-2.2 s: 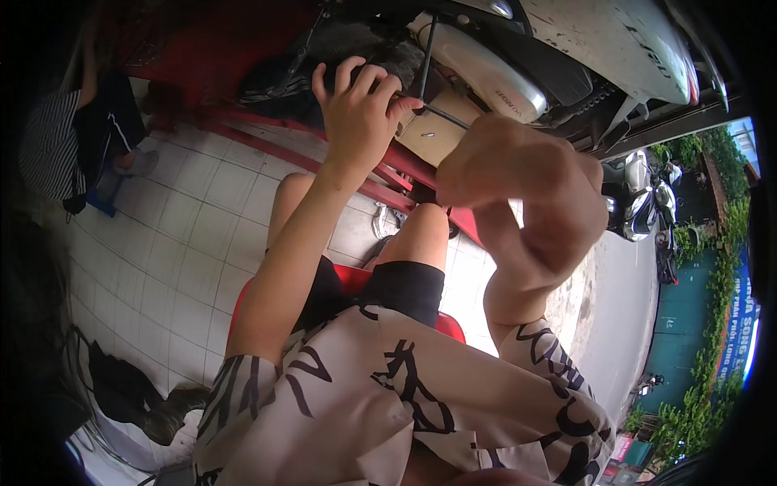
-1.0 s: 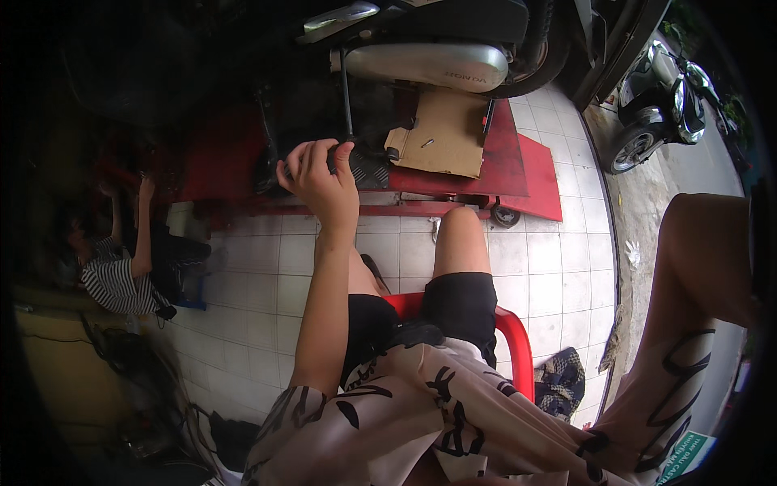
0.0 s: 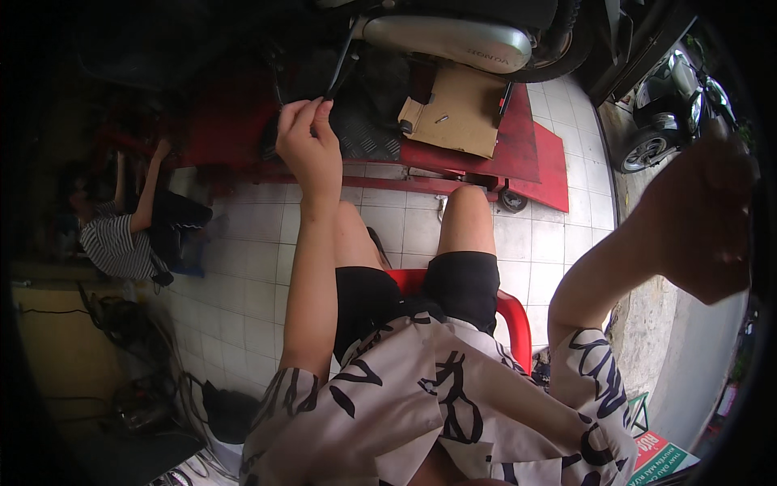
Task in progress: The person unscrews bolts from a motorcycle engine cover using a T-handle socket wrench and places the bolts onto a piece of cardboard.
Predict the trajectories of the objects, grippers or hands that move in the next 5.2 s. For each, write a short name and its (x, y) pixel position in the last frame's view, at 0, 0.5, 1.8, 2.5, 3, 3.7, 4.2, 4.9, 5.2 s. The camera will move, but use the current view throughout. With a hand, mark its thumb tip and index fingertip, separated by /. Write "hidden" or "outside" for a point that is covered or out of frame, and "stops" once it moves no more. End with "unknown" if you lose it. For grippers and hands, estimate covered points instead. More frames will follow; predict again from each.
T-handle socket wrench: (339, 67) (357, 78) (354, 80) (338, 82) (338, 79) (344, 78) stops
left hand: (319, 102)/(319, 102) (359, 116)/(358, 114) (328, 119)/(292, 95) (311, 119)/(347, 136) (323, 116)/(354, 143) (349, 123)/(369, 126) (328, 157)/(310, 132) (381, 163)/(350, 125) (339, 138)/(292, 106)

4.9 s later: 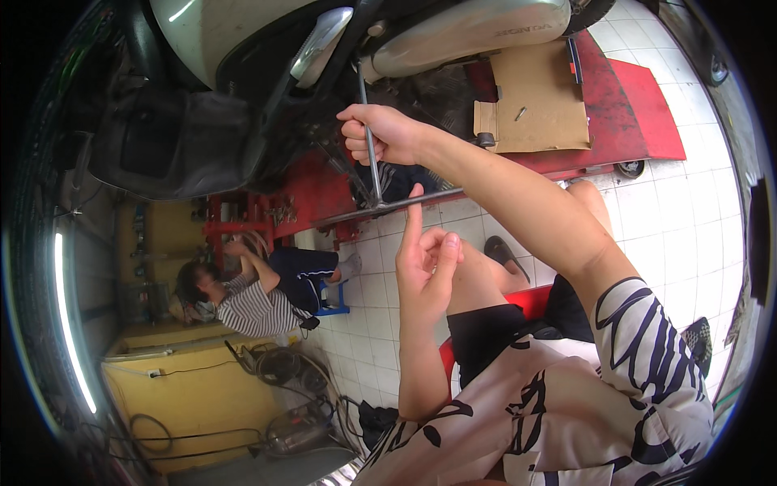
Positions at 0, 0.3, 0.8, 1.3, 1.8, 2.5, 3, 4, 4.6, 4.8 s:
left hand: (446, 232)/(404, 191) (389, 228)/(334, 203) (387, 207)/(402, 205) (421, 214)/(424, 196) (426, 228)/(391, 200) (442, 230)/(381, 194) (459, 232)/(396, 191) (423, 234)/(386, 205) (418, 237)/(375, 210) (434, 229)/(386, 191)
right hand: (339, 117)/(374, 127) (339, 115)/(373, 124) (337, 128)/(374, 137) (337, 140)/(371, 144) (338, 129)/(373, 135) (340, 119)/(372, 127) (340, 112)/(374, 121) unknown

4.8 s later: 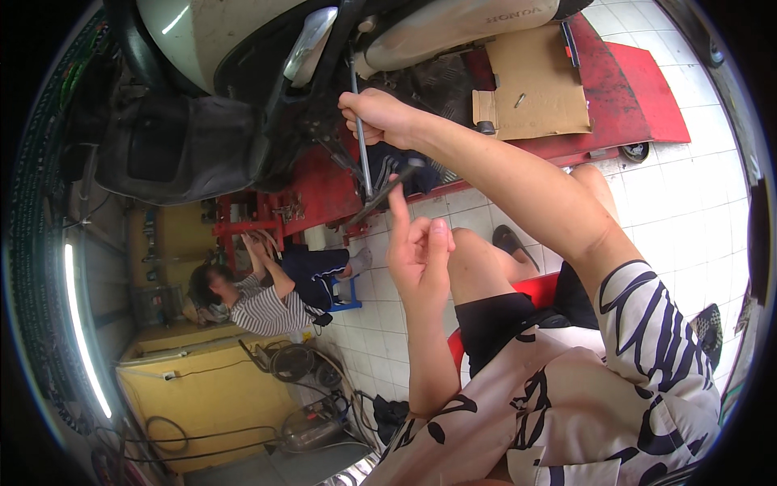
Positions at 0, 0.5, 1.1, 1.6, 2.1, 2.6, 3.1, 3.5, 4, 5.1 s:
T-handle socket wrench: (361, 137) (370, 137) (378, 139) (374, 139) (373, 147) (511, 201) (508, 187) (498, 202) (504, 211) (568, 264)
small metal bolt: hidden hidden hidden hidden hidden hidden hidden (485, 87) (527, 105) (527, 105)
left hand: (434, 219)/(386, 184) (462, 221)/(418, 181) (463, 221)/(420, 179) (444, 219)/(410, 185) (405, 231)/(389, 206) (387, 101)/(367, 89) (348, 48)/(340, 54) (480, 93)/(475, 95) (502, 108)/(495, 91) (558, 329)/(553, 339)
right hand: (338, 107)/(364, 114) (342, 103)/(368, 110) (346, 99)/(372, 108) (343, 97)/(367, 107) (355, 123)/(374, 141) (487, 176)/(509, 192) (481, 159)/(505, 176) (476, 172)/(494, 182) (479, 167)/(490, 181) (532, 249)/(551, 278)

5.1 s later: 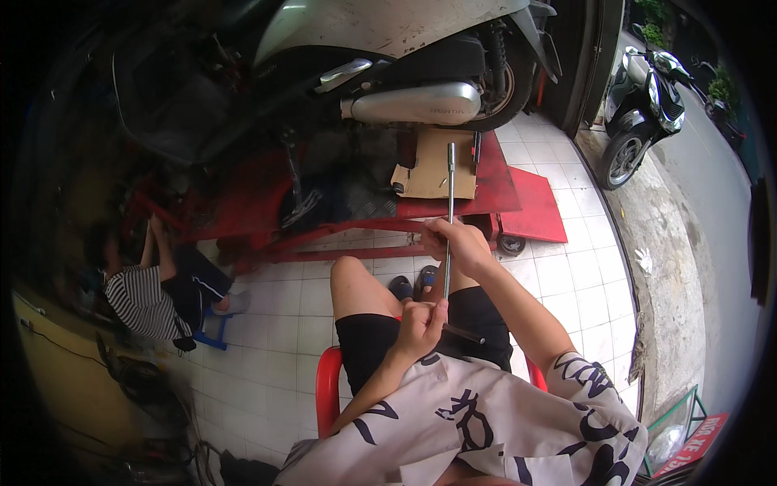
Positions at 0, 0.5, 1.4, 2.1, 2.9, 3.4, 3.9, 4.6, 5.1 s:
T-handle socket wrench: (450, 237) (441, 241) (426, 244) (415, 250) (415, 242) (384, 147) (375, 133) (381, 133) (385, 132)
left hand: (444, 299)/(438, 322) (437, 299)/(432, 322) (428, 295)/(428, 318) (427, 312)/(421, 328) (440, 314)/(424, 320) (407, 197)/(381, 209) (389, 171)/(363, 172) (402, 169)/(363, 175) (409, 163)/(367, 174)
right hand: (427, 219)/(439, 242) (420, 222)/(433, 242) (409, 243)/(417, 261) (402, 243)/(408, 260) (404, 236)/(408, 255) (377, 142)/(387, 160) (372, 116)/(376, 138) (372, 106)/(384, 133) (376, 102)/(385, 128)

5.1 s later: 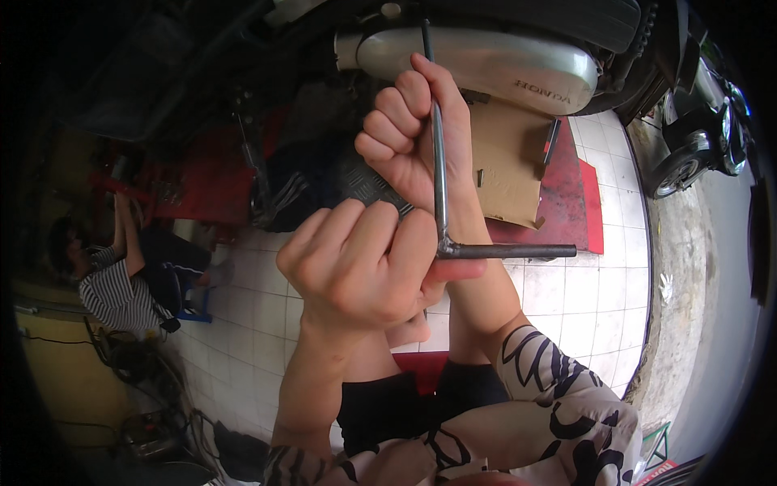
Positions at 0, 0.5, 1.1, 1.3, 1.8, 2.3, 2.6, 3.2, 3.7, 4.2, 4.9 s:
T-handle socket wrench: (437, 143) (366, 135) (408, 139) (400, 140) (396, 142) (418, 139) (414, 140) (432, 142) (442, 142) (428, 142) (415, 142)
left hand: (490, 255)/(383, 259) (335, 248)/(367, 256) (326, 242)/(411, 229) (271, 237)/(294, 214) (427, 275)/(427, 229) (422, 298)/(383, 240) (458, 307)/(405, 219) (495, 310)/(489, 242) (446, 296)/(418, 248) (442, 258)/(438, 260) (483, 299)/(471, 230)
right hand: (418, 53)/(431, 118) (357, 74)/(377, 127) (384, 77)/(411, 143) (372, 79)/(407, 141) (371, 69)/(404, 134) (391, 62)/(424, 125) (394, 59)/(422, 120) (403, 57)/(430, 113) (411, 53)/(435, 109) (403, 56)/(428, 118) (391, 70)/(428, 122)

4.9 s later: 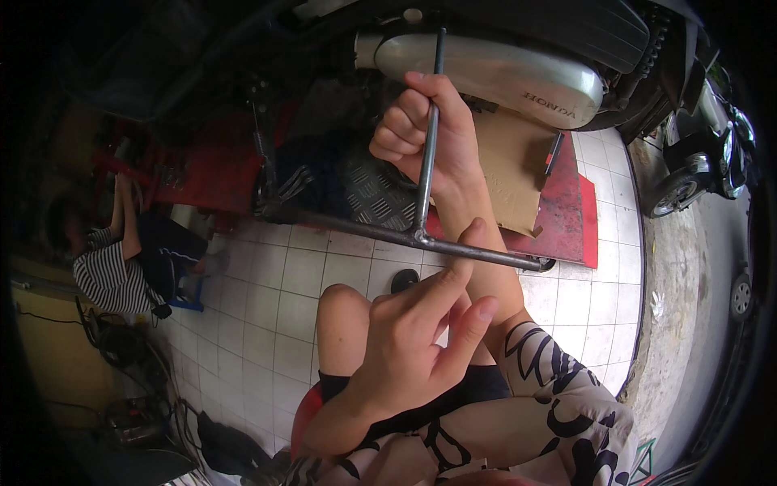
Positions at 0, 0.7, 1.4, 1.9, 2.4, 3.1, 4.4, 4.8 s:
T-handle socket wrench: (430, 143) (455, 142) (453, 142) (456, 144) (442, 146) (414, 143) (450, 147) (444, 145)
left hand: (485, 296)/(477, 230) (495, 297)/(488, 231) (513, 330)/(488, 238) (483, 311)/(442, 240) (485, 316)/(441, 234) (392, 243)/(390, 225) (431, 284)/(380, 228) (504, 305)/(493, 241)
right hand: (411, 74)/(441, 126) (432, 64)/(455, 119) (432, 64)/(455, 112) (434, 64)/(457, 110) (424, 65)/(448, 111) (403, 89)/(438, 126) (428, 70)/(454, 118) (425, 70)/(449, 115)

